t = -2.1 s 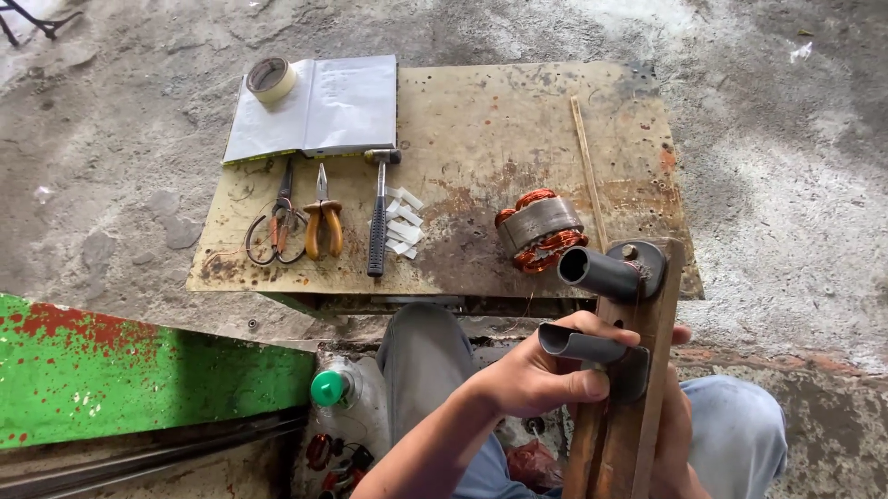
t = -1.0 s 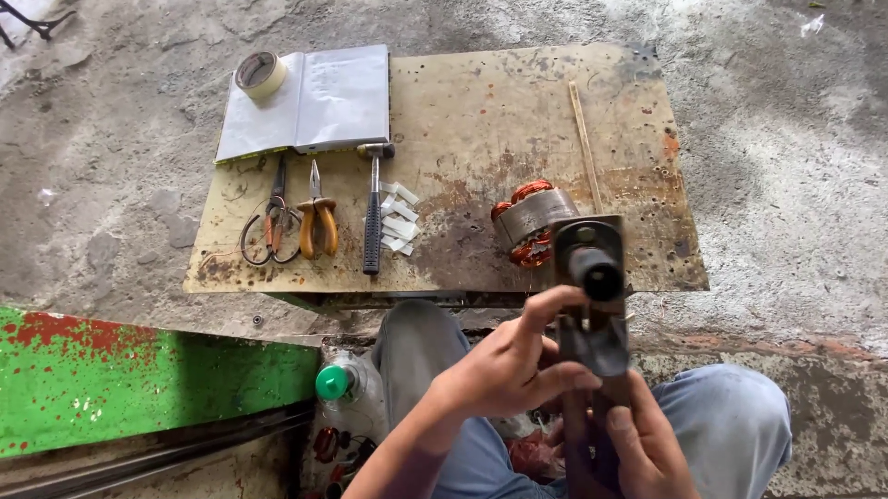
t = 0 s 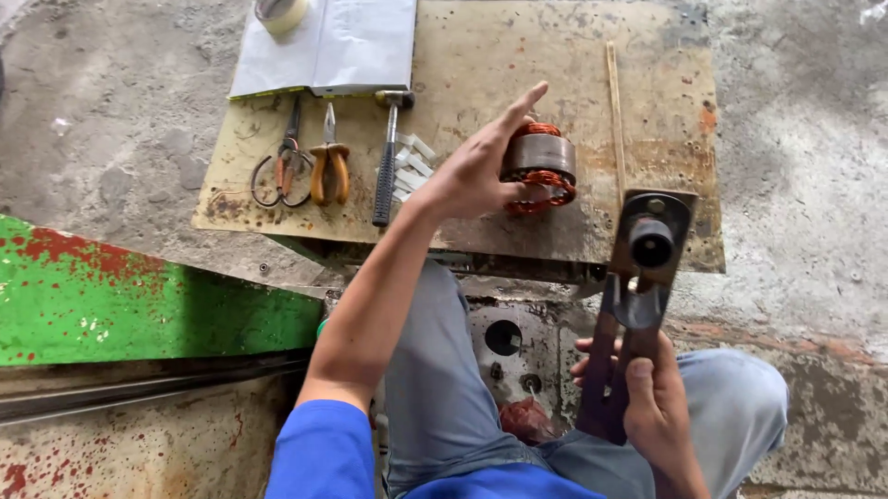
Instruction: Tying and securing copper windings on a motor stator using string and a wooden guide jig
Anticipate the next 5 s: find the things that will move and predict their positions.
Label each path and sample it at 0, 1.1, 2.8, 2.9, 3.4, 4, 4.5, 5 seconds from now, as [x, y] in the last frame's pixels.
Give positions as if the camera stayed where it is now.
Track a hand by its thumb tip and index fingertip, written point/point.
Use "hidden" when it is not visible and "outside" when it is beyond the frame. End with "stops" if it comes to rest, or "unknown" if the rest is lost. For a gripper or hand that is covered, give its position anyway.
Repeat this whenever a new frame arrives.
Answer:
wooden winding jig with two grey pipe posts: [635, 316] [584, 355] [424, 285] [425, 291] [438, 365] [446, 387] [429, 370] [472, 367]
thin copper wire: hidden hidden hidden hidden hidden [577, 335] [614, 343] [523, 365]
left hand: [532, 191]/[541, 84] [546, 380]/[538, 283] [450, 298]/[463, 283] [450, 306]/[452, 273] [465, 388]/[460, 351] [465, 405]/[461, 353] [448, 387]/[439, 320] [507, 394]/[485, 321]
right hand: [639, 358]/[624, 330] [610, 400]/[581, 379] [540, 316]/[533, 313] [550, 315]/[549, 308] [555, 321]/[559, 330] [580, 334]/[578, 334] [621, 348]/[617, 343] [552, 373]/[538, 357]

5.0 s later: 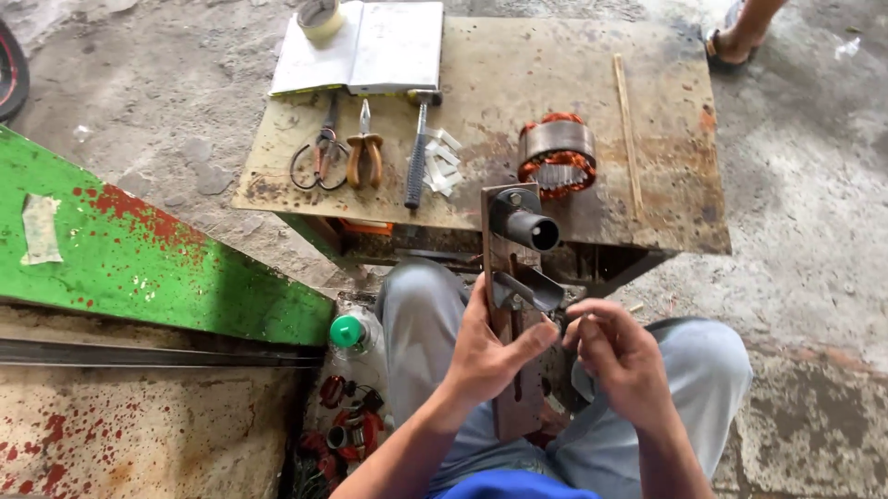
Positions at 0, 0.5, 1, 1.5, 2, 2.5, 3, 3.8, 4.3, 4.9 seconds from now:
wooden winding jig with two grey pipe posts: [513, 313] [505, 249] [552, 246] [590, 285] [625, 312] [625, 317] [662, 333] [634, 355] [636, 315] [616, 314]
thin copper wire: [558, 316] [532, 281] [572, 287] [616, 294] [667, 302] [676, 314] [704, 312] [687, 342] [697, 305] [678, 297]
left hand: [550, 330]/[523, 276] [528, 254]/[517, 234] [568, 273]/[546, 205] [582, 323]/[582, 314] [569, 354]/[592, 346] [573, 342]/[594, 340] [612, 363]/[653, 300] [594, 397]/[618, 321] [597, 279]/[608, 345] [589, 317]/[557, 330]
right hand: [583, 328]/[569, 314] [556, 291]/[541, 292] [630, 242]/[626, 230] [649, 296]/[670, 246] [611, 288]/[589, 267] [625, 259]/[611, 264] [677, 249]/[661, 228] [673, 238]/[665, 230] [635, 284]/[619, 286] [611, 281]/[596, 267]

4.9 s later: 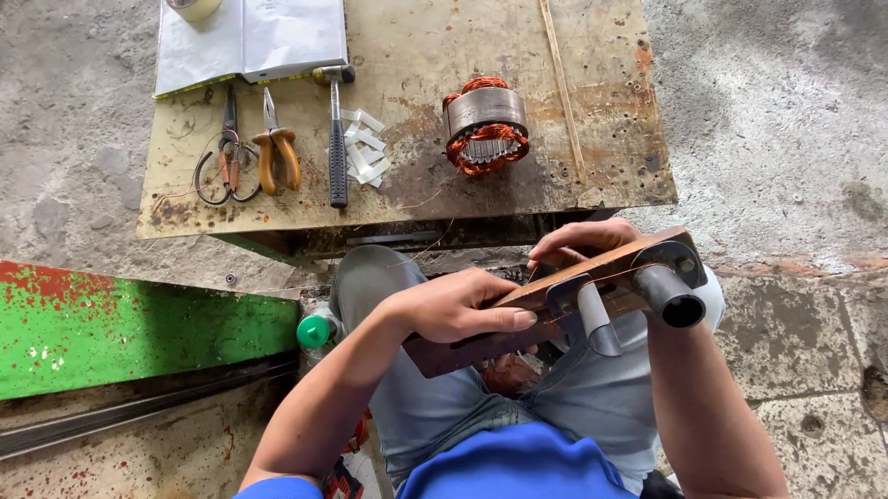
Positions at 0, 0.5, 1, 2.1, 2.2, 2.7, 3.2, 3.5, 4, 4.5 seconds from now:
wooden winding jig with two grey pipe posts: [555, 304] [479, 228] [494, 279] [472, 295] [472, 290] [466, 285] [470, 282] [467, 276] [467, 280] [469, 289]
thin copper wire: [615, 277] [523, 196] [543, 247] [522, 273] [533, 264] [520, 259] [540, 251] [535, 240] [537, 256] [539, 265]
left hand: [527, 312]/[498, 328] [480, 261]/[465, 207] [492, 323]/[497, 270] [455, 346]/[483, 259] [449, 338]/[467, 250] [442, 347]/[467, 248] [447, 332]/[456, 241] [441, 329]/[454, 237] [441, 339]/[457, 243] [444, 350]/[462, 252]
right hand: [546, 269]/[529, 256] [559, 336]/[547, 321] [599, 214]/[588, 208] [592, 213]/[561, 212] [505, 350]/[503, 342] [534, 241]/[548, 228] [536, 313]/[512, 297] [575, 294]/[560, 280] [488, 364]/[475, 351] [572, 206]/[560, 200]

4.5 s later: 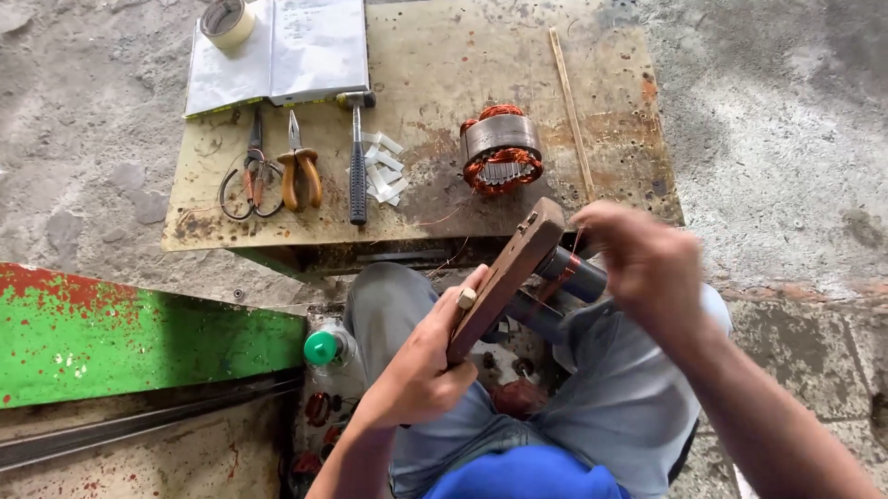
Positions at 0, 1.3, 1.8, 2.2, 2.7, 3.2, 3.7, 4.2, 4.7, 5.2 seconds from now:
wooden winding jig with two grey pipe posts: [488, 305] [482, 302] [481, 305] [490, 308] [486, 303] [489, 302] [483, 299] [478, 288] stops
thin copper wire: [556, 283] [552, 278] [552, 278] [564, 293] [557, 273] [553, 289] [547, 283] [541, 270] [552, 281] [550, 270]
left hand: [464, 364]/[482, 269] [453, 360]/[483, 268] [455, 362]/[474, 268] [462, 368]/[488, 272] [473, 333]/[474, 267] [467, 333]/[481, 273] [470, 326]/[477, 270] [467, 315]/[471, 259] [462, 326]/[482, 268] [470, 320]/[476, 263]
right hand: [586, 227]/[575, 221] [503, 377]/[507, 351] [608, 230]/[592, 233] [546, 291]/[554, 265] [591, 305]/[571, 292] [511, 320]/[497, 310] [625, 243]/[607, 248] [499, 392]/[492, 373] [572, 286]/[563, 257] [600, 285]/[574, 286]

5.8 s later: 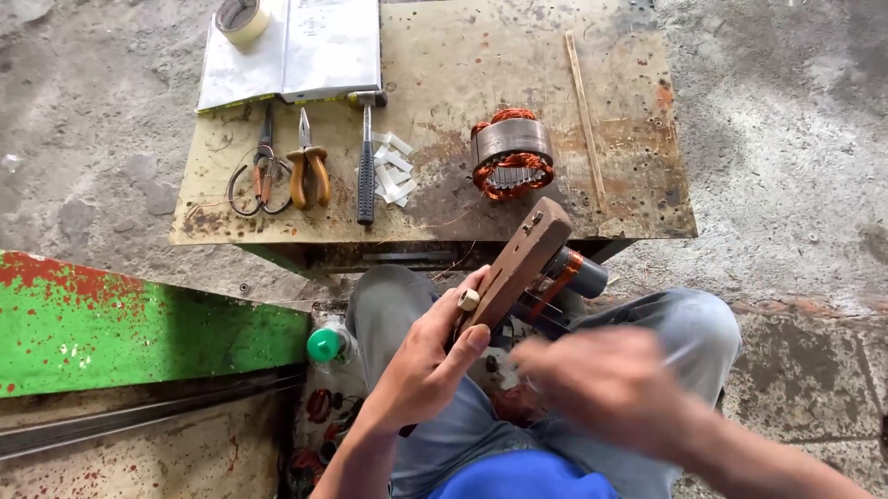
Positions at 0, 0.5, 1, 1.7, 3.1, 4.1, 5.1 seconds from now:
right hand: [531, 383]/[524, 369] [544, 307]/[549, 290] [575, 320]/[575, 317] [602, 244]/[586, 239] [516, 404]/[507, 390] [513, 410]/[501, 396] [588, 309]/[568, 304]

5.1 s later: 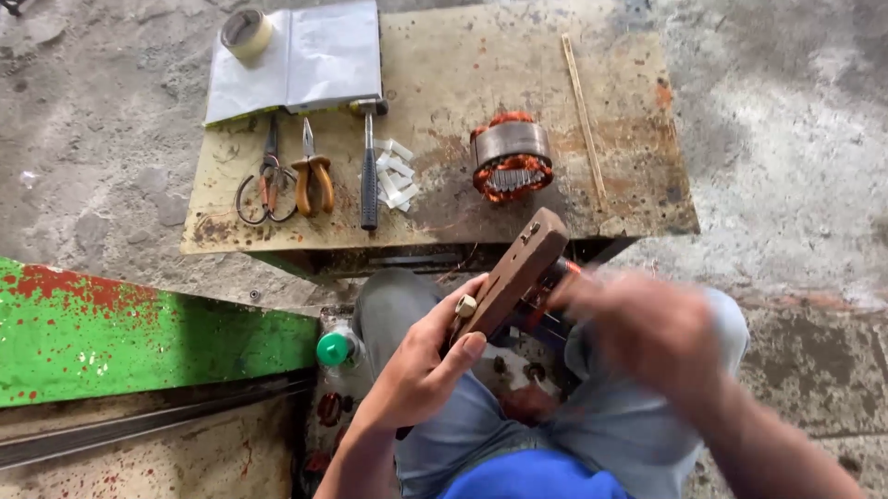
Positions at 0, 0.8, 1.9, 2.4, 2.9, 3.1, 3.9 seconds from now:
wooden winding jig with two grey pipe posts: [490, 308] [508, 314] [504, 302] [512, 321] [504, 309] [505, 320] [491, 314]
thin copper wire: [552, 290] [572, 299] [566, 288] [576, 312] [568, 295] [568, 308] [551, 297]
left hand: [480, 336]/[484, 277] [492, 339]/[507, 282] [494, 335]/[494, 273] [496, 351]/[510, 292] [495, 340]/[497, 277] [485, 350]/[504, 288] [480, 341]/[487, 284]
right hand: [589, 309]/[570, 304] [524, 332]/[515, 316] [548, 372]/[539, 359] [596, 294]/[579, 260] [552, 388]/[540, 376] [571, 309]/[552, 306] [590, 313]/[568, 307]

